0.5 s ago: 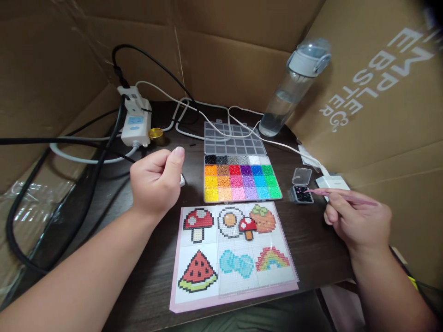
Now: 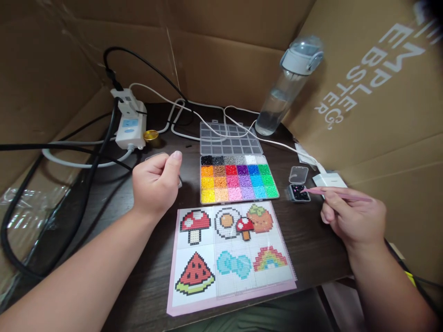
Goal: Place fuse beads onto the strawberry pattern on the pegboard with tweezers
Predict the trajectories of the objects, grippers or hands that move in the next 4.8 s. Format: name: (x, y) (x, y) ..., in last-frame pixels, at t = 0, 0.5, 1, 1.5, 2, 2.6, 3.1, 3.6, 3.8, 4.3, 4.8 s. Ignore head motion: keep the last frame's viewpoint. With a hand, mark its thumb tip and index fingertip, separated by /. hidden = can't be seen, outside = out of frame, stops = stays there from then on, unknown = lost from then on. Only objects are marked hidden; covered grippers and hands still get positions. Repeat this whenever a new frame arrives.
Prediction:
pink tweezers: (336, 192) (336, 192) (334, 192) (334, 193) (334, 192) (332, 191) (331, 190) (332, 189) (333, 190) (346, 199) (288, 217)
right hand: (324, 191)/(317, 189) (322, 190)/(316, 188) (321, 190)/(315, 188) (321, 190)/(314, 189) (322, 189)/(314, 189) (319, 188)/(314, 191) (319, 185)/(312, 190) (319, 186)/(314, 192) (320, 185)/(315, 192) (338, 197)/(331, 191) (276, 220)/(270, 218)

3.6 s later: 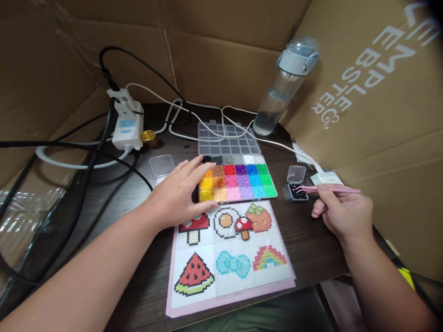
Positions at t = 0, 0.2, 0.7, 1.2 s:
pink tweezers: (329, 188) (330, 188) (343, 198) (286, 216)
right hand: (317, 185)/(311, 191) (318, 184)/(313, 191) (335, 195)/(328, 189) (275, 219)/(268, 218)

